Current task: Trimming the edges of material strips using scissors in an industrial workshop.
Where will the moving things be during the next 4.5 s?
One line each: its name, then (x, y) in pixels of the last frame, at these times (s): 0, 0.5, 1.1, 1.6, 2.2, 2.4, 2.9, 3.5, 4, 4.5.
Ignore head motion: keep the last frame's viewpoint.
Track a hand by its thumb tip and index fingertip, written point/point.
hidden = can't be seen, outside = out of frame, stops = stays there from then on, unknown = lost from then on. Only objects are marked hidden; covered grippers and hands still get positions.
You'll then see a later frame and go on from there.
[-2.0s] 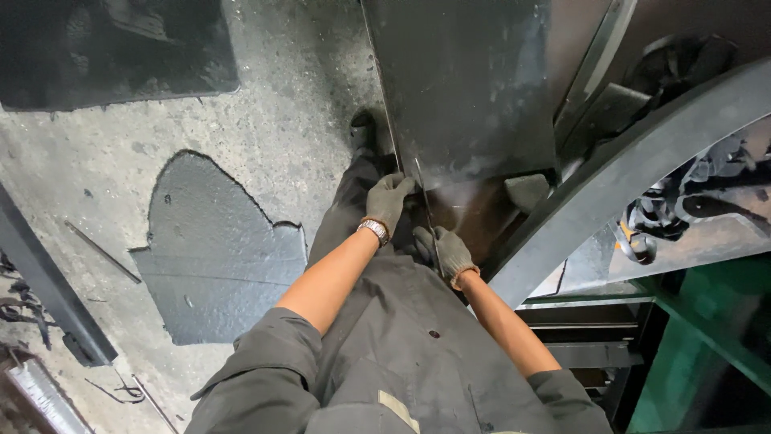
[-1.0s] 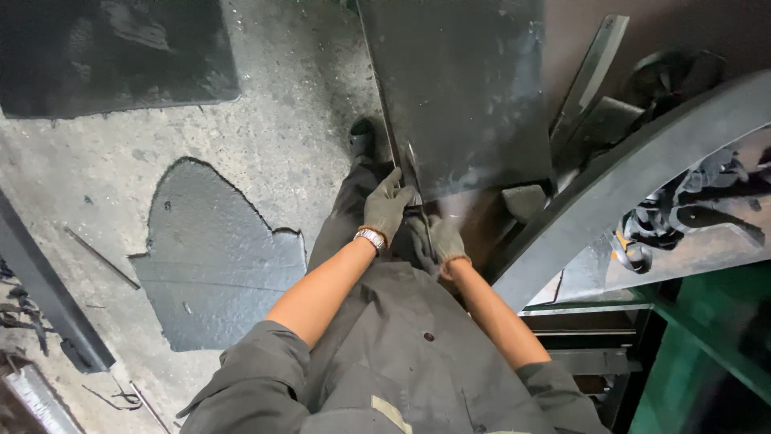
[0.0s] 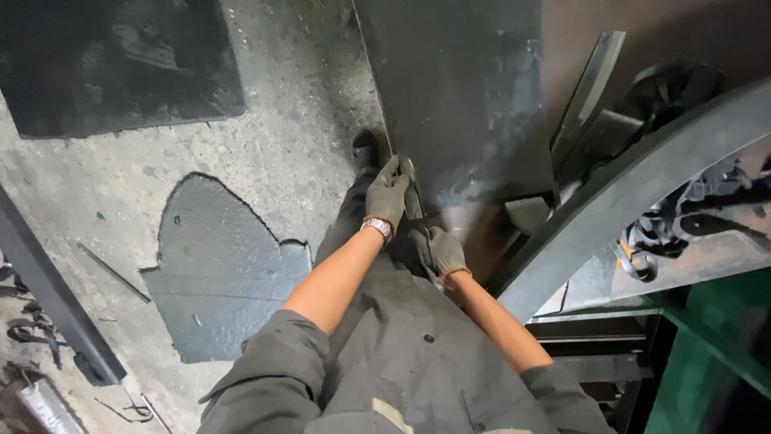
metal scissors: (422, 215) (420, 189) (417, 189) (412, 158) (411, 159) (410, 159) (403, 125) (401, 129) (395, 96) (394, 95)
narrow rubber strip: (412, 203) (410, 192) (404, 184) (403, 176) (403, 168) (400, 168) (396, 142) (395, 135) (387, 119) (381, 106)
left hand: (405, 177)/(395, 158) (407, 164)/(392, 147) (395, 131)/(380, 109) (397, 130)/(383, 116) (387, 104)/(374, 83) (386, 102)/(374, 80) (387, 93)/(374, 76) (377, 72)/(364, 49) (374, 57)/(361, 40) (365, 24)/(350, 5)
right hand: (417, 230)/(428, 234) (420, 206)/(422, 212) (411, 202)/(421, 208) (407, 172)/(416, 183) (404, 173)/(415, 185) (405, 172)/(417, 186) (396, 144)/(409, 157) (402, 147)/(412, 159) (391, 109)/(397, 126) (392, 111)/(402, 125)

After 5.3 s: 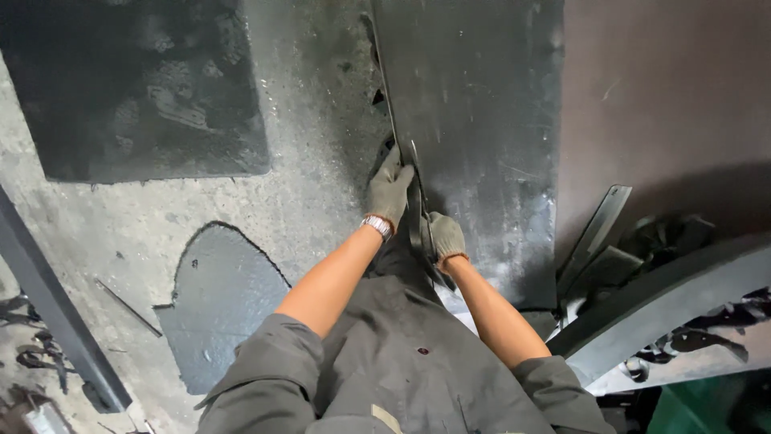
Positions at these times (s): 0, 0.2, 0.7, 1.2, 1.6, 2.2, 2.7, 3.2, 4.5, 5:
metal scissors: (424, 199) (422, 199) (419, 197) (415, 177) (414, 168) (413, 141) (410, 140) (406, 110) (398, 72) (396, 65)
narrow rubber strip: (414, 223) (413, 212) (408, 202) (403, 186) (403, 176) (400, 161) (398, 142) (394, 127) (380, 54) (381, 40)
left hand: (414, 171)/(402, 151) (407, 151)/(395, 128) (406, 150)/(395, 129) (402, 124)/(392, 102) (398, 110)/(385, 91) (395, 104)/(384, 87) (389, 74)/(378, 59) (386, 70)/(378, 58) outside outside
right hand: (417, 216)/(426, 224) (416, 213)/(425, 225) (413, 208)/(426, 219) (411, 189)/(422, 199) (408, 187)/(420, 197) (404, 157)/(416, 170) (406, 158)/(415, 168) (398, 126)/(409, 140) (391, 85)/(403, 104) (389, 75)/(404, 97)

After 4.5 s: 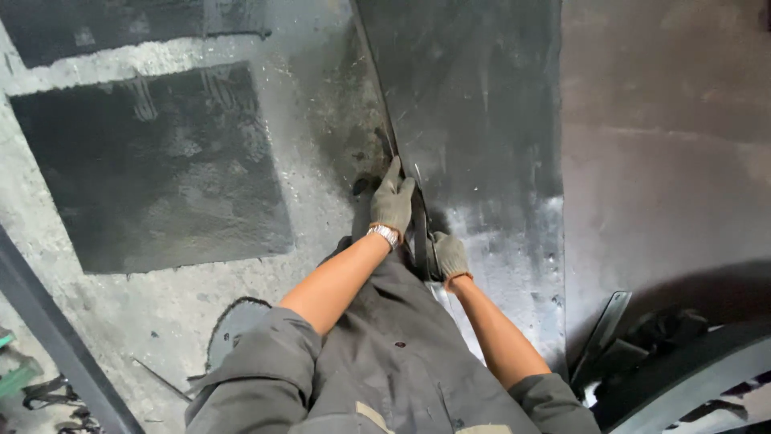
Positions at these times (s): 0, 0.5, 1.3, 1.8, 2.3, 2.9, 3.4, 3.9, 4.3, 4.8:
metal scissors: (426, 219) (425, 215) (420, 191) (414, 162) (414, 160) (407, 128) (407, 125) (401, 99) stops
narrow rubber strip: (419, 235) (420, 226) (415, 195) (410, 178) (406, 165) (401, 151) (397, 139) (392, 125) (387, 104) (384, 85)
left hand: (414, 184)/(399, 163) (408, 172)/(395, 152) (403, 136)/(390, 119) (402, 134)/(390, 117) (393, 99)/(380, 84) (391, 101)/(379, 86) (385, 66)/(371, 46) (383, 56)/(371, 41) (378, 25)/(363, 12) (371, 12)/(360, 0)
right hand: (422, 234)/(432, 242) (421, 228)/(433, 238) (411, 206)/(424, 216) (410, 184)/(422, 195) (410, 178)/(419, 188) (405, 148)/(414, 162) (402, 146)/(412, 158) (398, 117)/(408, 133) (398, 120)/(408, 133) (394, 108)/(406, 123)

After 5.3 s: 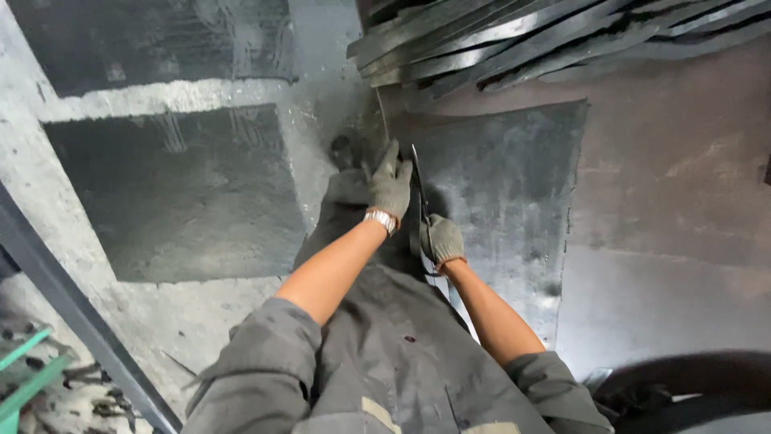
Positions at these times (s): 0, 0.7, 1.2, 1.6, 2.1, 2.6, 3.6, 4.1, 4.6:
metal scissors: (423, 199) (420, 179) (424, 176) (490, 194) stops
narrow rubber strip: (414, 229) (411, 216) (406, 211) (404, 184) (398, 66) (609, 41) outside outside outside
left hand: (411, 165)/(397, 145) (406, 155)/(394, 134) (401, 153)/(392, 135) (407, 136)/(410, 105) outside (342, 105)/(341, 111) (526, 25)/(505, 42) (459, 31)/(443, 40) (474, 32)/(482, 28)
right hand: (420, 215)/(427, 221) (415, 197)/(423, 209) (420, 200)/(431, 205) (485, 223)/(513, 213) (313, 34)/(315, 21) unknown

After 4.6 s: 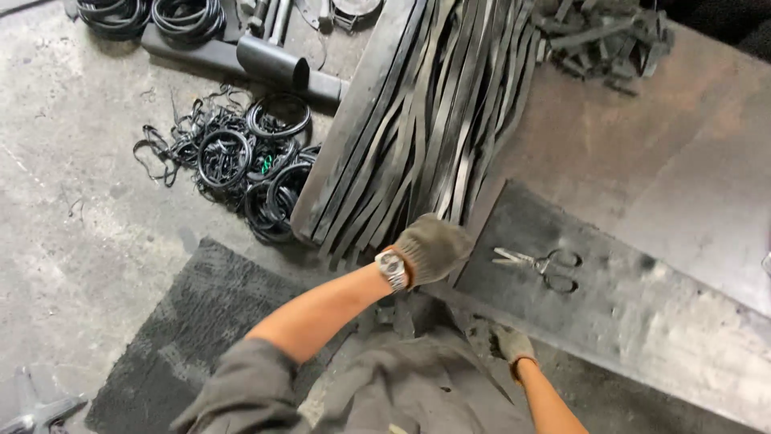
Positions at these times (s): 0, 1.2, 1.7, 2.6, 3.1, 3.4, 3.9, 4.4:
metal scissors: (538, 265) (551, 271) (602, 349) outside outside outside outside outside
long dark rubber sheet: (608, 307) (608, 307) (608, 307) (608, 307) (611, 323) (590, 299) (597, 304) (629, 313)
left hand: (447, 253)/(446, 247) (559, 300)/(552, 287) (631, 379)/(612, 374) outside outside (741, 412)/(704, 410) (729, 413)/(706, 411) (757, 430)/(738, 427)
right hand: (488, 331)/(492, 333) outside outside outside outside outside outside outside

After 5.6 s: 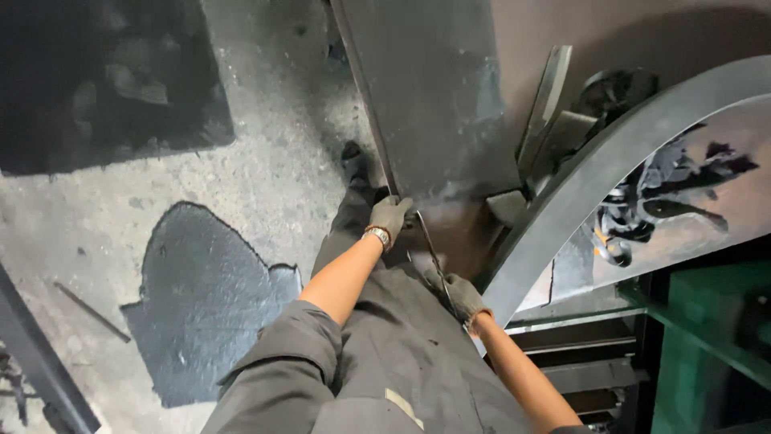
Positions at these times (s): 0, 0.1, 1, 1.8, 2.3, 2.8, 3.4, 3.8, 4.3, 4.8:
metal scissors: (436, 263) (434, 262) (425, 237) (426, 238) (420, 219) (415, 219) (416, 212) (411, 202) (409, 200) (410, 190)
long dark rubber sheet: (431, 102) (430, 108) (429, 121) (431, 121) (431, 122) (429, 116) stops
left hand: (410, 200)/(401, 202) (407, 202)/(403, 202) (405, 204)/(407, 204) (405, 201)/(398, 200) (408, 198)/(403, 194) (402, 184)/(389, 165) (402, 182)/(389, 165) (403, 182)/(389, 166) (393, 159)/(379, 140) (393, 149)/(379, 138)
right hand: (431, 274)/(443, 287) (428, 273)/(441, 284) (418, 251)/(426, 266) (417, 252)/(426, 259) (411, 233)/(421, 242) (415, 236)/(425, 243) (408, 226)/(419, 233) (409, 219)/(417, 224) (406, 213)/(414, 222) (404, 203)/(415, 218)

